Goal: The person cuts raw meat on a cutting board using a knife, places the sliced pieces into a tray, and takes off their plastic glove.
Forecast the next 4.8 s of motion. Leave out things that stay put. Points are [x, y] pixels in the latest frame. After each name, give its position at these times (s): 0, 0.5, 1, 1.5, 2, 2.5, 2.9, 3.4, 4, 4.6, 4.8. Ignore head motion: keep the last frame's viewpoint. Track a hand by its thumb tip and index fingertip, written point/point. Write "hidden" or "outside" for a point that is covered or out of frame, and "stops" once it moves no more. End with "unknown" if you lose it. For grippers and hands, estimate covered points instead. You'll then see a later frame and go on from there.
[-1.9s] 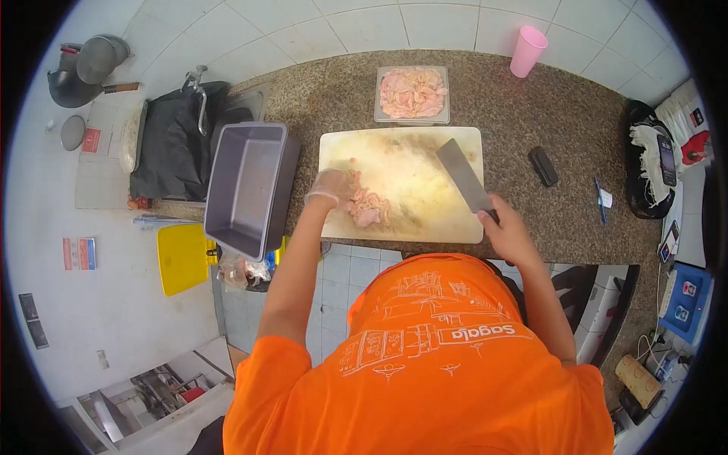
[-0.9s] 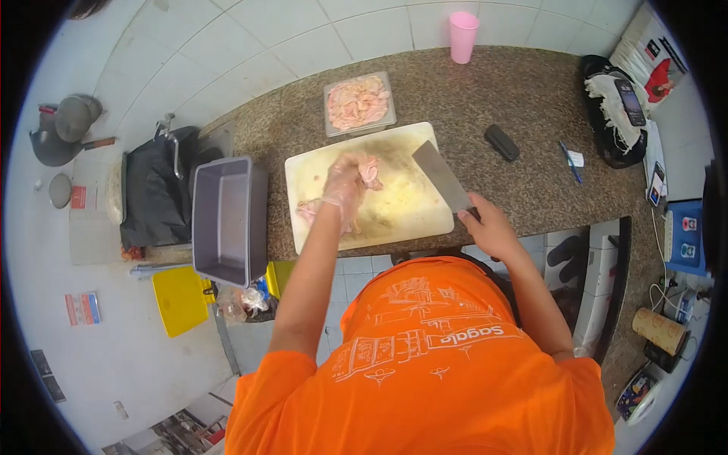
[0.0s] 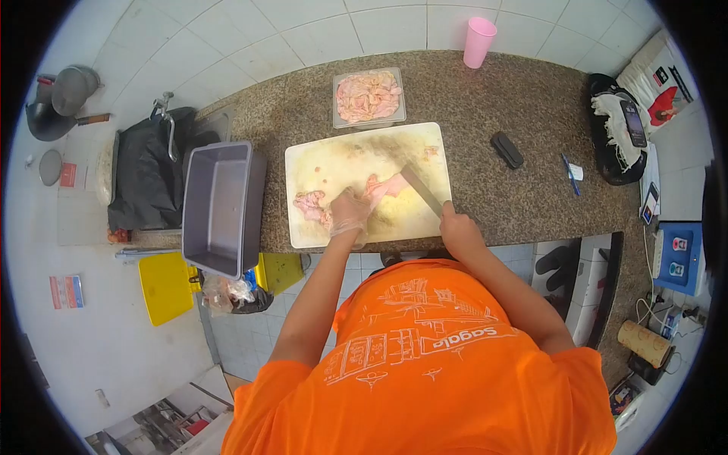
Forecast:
steel cleaver knife: [423, 190] [365, 157] [400, 206] [397, 208] [416, 195] [428, 185] [411, 194] [385, 191] [432, 224] [419, 187] [416, 198]
raw chicken piece: [384, 188] [376, 192] [377, 193] [369, 197] [385, 186] [398, 178] [399, 178] [401, 177] [398, 178] hidden hidden
left hand: [366, 196]/[356, 199] [376, 217]/[376, 213] [373, 213]/[369, 207] [370, 218]/[369, 204] [368, 189]/[363, 186] [366, 186]/[364, 182] [367, 192]/[363, 190] [371, 218]/[364, 222] [381, 178]/[383, 177] [376, 206]/[360, 214] [378, 214]/[362, 216]
right hand: [447, 224]/[448, 217] [387, 182]/[390, 174] [425, 235]/[430, 228] [421, 229]/[426, 221] [444, 227]/[445, 218] [448, 219]/[452, 215] [439, 220]/[442, 216] [411, 215]/[413, 210] [451, 251]/[450, 230] [439, 214]/[445, 209] [438, 222]/[445, 217]

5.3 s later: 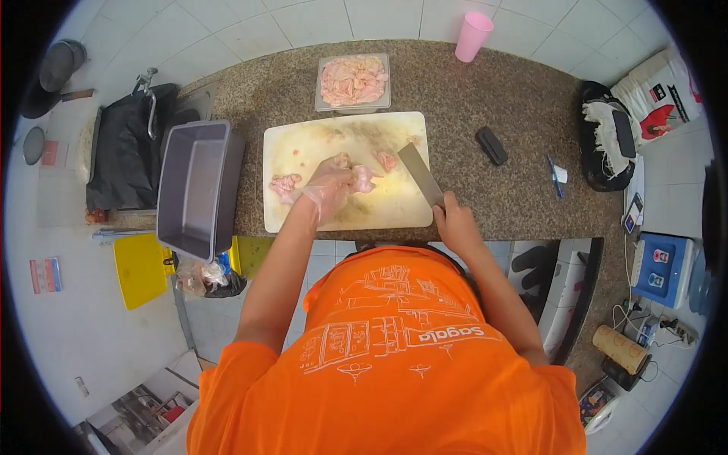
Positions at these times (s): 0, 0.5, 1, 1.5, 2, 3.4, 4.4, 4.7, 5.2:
steel cleaver knife: [422, 176] [385, 187] [386, 193] [331, 164] [370, 187] [391, 178] [385, 183] [362, 201] [362, 196]
raw chicken piece: hidden hidden hidden hidden hidden [336, 185] [354, 177] [355, 178] hidden
left hand: [359, 177]/[356, 166] [351, 191]/[350, 186] [343, 195]/[339, 198] [345, 207]/[348, 203] [311, 205]/[299, 208] [335, 192]/[331, 187] [329, 198]/[332, 200] [334, 205]/[331, 197] [338, 195]/[327, 194]
right hand: [438, 210]/[446, 201] [412, 217]/[414, 215] [409, 219]/[414, 216] [357, 188]/[361, 180] [397, 215]/[402, 211] [409, 209]/[418, 205] [404, 216]/[411, 212] [391, 230]/[394, 224] [387, 221]/[394, 213]

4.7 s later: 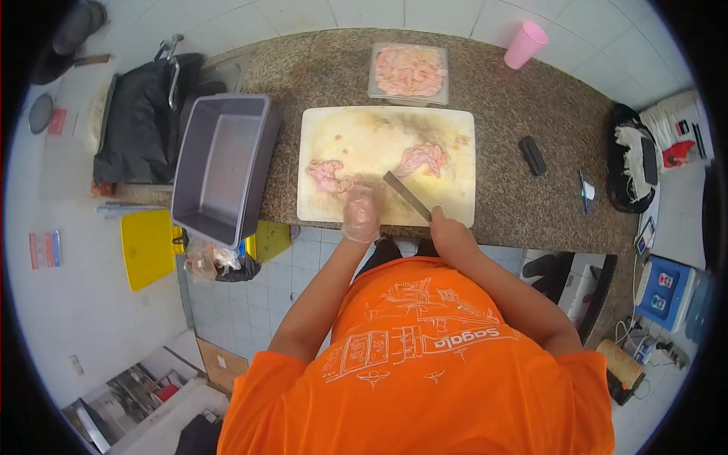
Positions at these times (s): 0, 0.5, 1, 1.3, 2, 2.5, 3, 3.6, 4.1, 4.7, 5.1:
steel cleaver knife: [408, 197] [409, 192] [472, 214] [477, 193] [430, 183] [437, 184] [399, 158] [416, 172] [453, 173] [434, 176] [387, 154]
raw chicken piece: hidden hidden hidden [399, 158] [382, 176] [411, 174] [395, 179] [401, 177] [403, 164] hidden hidden
left hand: [376, 197]/[373, 189] [381, 187]/[369, 185] [421, 161]/[408, 161] [406, 147]/[402, 148] [383, 171]/[372, 167] [392, 176]/[394, 172] [398, 205]/[406, 195] [393, 188]/[381, 175] [398, 161]/[398, 161] [388, 181]/[383, 177] [397, 195]/[392, 183]
right hand: [436, 229]/[439, 223] [432, 219]/[439, 213] [482, 250]/[490, 239] [488, 228]/[494, 221] [448, 215]/[454, 214] [454, 214]/[461, 214] [422, 188]/[425, 180] [438, 202]/[446, 194] [462, 205]/[466, 197] [452, 206]/[455, 190] [411, 173]/[407, 153]

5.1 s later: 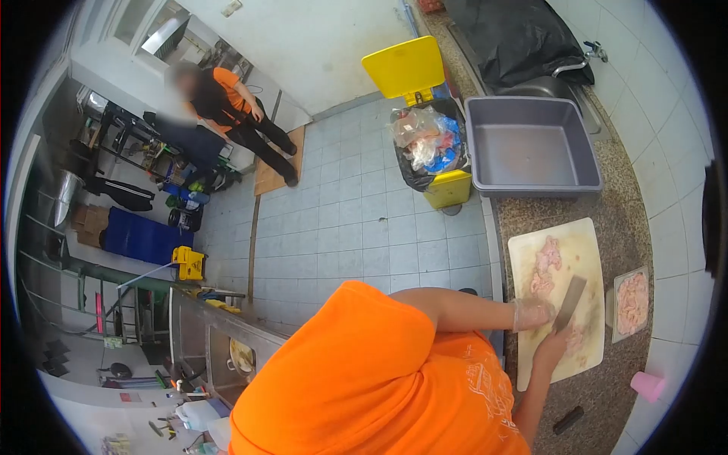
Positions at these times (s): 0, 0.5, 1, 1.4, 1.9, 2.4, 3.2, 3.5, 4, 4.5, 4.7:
steel cleaver knife: [570, 305] [536, 376] [529, 386] [549, 382] [554, 352] [550, 350] [561, 363] [552, 360] [573, 302] [553, 338] [553, 357]
left hand: [538, 323]/[547, 316] [552, 314]/[556, 311] [574, 306]/[578, 300] [566, 326]/[567, 318] [545, 319]/[548, 318] [549, 324]/[552, 320] [557, 326]/[557, 326] [548, 322]/[543, 318] [541, 328]/[544, 326] [539, 357]/[539, 350] [532, 360]/[532, 353]
right hand: [557, 330]/[572, 321] [525, 383]/[535, 379] [511, 409]/[518, 411] [527, 402]/[532, 405] [534, 374]/[539, 377] [533, 371]/[543, 369] [533, 379]/[536, 381] [530, 380]/[534, 385] [556, 329]/[563, 330] [533, 364]/[537, 369] [532, 380]/[534, 384]

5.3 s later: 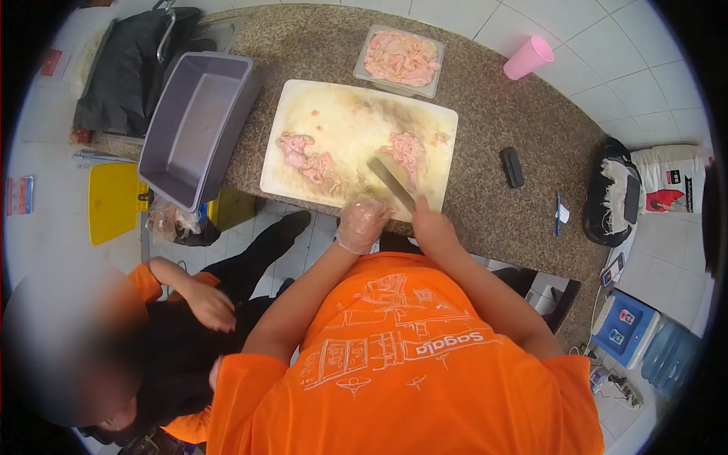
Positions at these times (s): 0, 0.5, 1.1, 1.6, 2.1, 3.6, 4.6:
steel cleaver knife: [392, 184] [439, 161] [420, 187] [429, 54] [450, 50] [453, 162] [408, 175]
bunch of sliced raw chicken: [406, 152] [406, 152] [402, 178] [402, 45] hidden hidden hidden
large raw chicken piece: [295, 148] [295, 148] [295, 148] hidden hidden [376, 131] [381, 162]
left hand: [390, 210]/[382, 209] [395, 151]/[390, 143] [410, 189]/[409, 168] [398, 51]/[408, 42] [410, 38]/[402, 19] [372, 112]/[363, 115] [362, 179]/[368, 163]
right hand: [413, 213]/[419, 209] [442, 198]/[450, 192] [426, 220]/[430, 217] [434, 91]/[443, 86] [462, 90]/[471, 89] [453, 207]/[453, 200] [423, 211]/[429, 205]

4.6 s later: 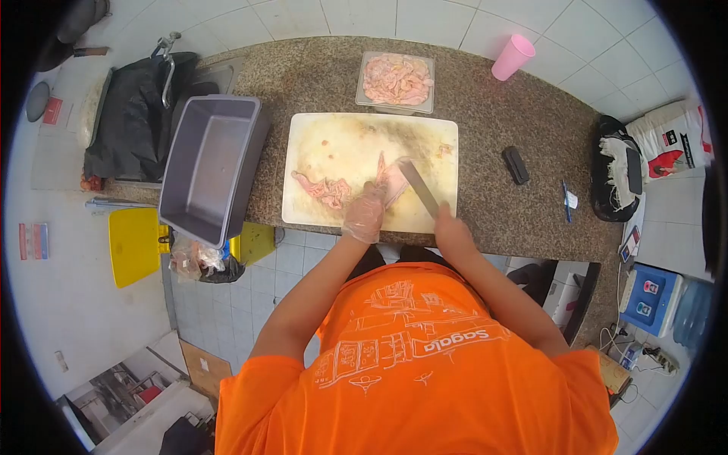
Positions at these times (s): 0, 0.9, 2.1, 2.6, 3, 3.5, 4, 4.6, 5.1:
steel cleaver knife: [420, 189] [435, 175] [422, 187] [425, 190] [378, 147] [398, 202] [395, 197] [438, 166] [403, 194]
large raw chicken piece: [392, 181] [392, 178] [375, 172] [397, 181] [388, 185] [379, 197] [403, 169] [405, 169] [383, 188]
left hand: [377, 199]/[381, 183] [390, 161]/[394, 163] [375, 163]/[385, 163] [383, 192]/[373, 193] [384, 208]/[383, 204] [367, 208]/[362, 209] [372, 206]/[367, 204] [384, 198]/[373, 191] [389, 190]/[382, 178]
right hand: [439, 221]/[443, 214] [442, 211]/[451, 208] [433, 219]/[442, 214] [438, 224]/[442, 221] [394, 178]/[400, 171] [421, 233]/[424, 228] [413, 221]/[417, 212] [443, 200]/[451, 196] [414, 217]/[416, 210]

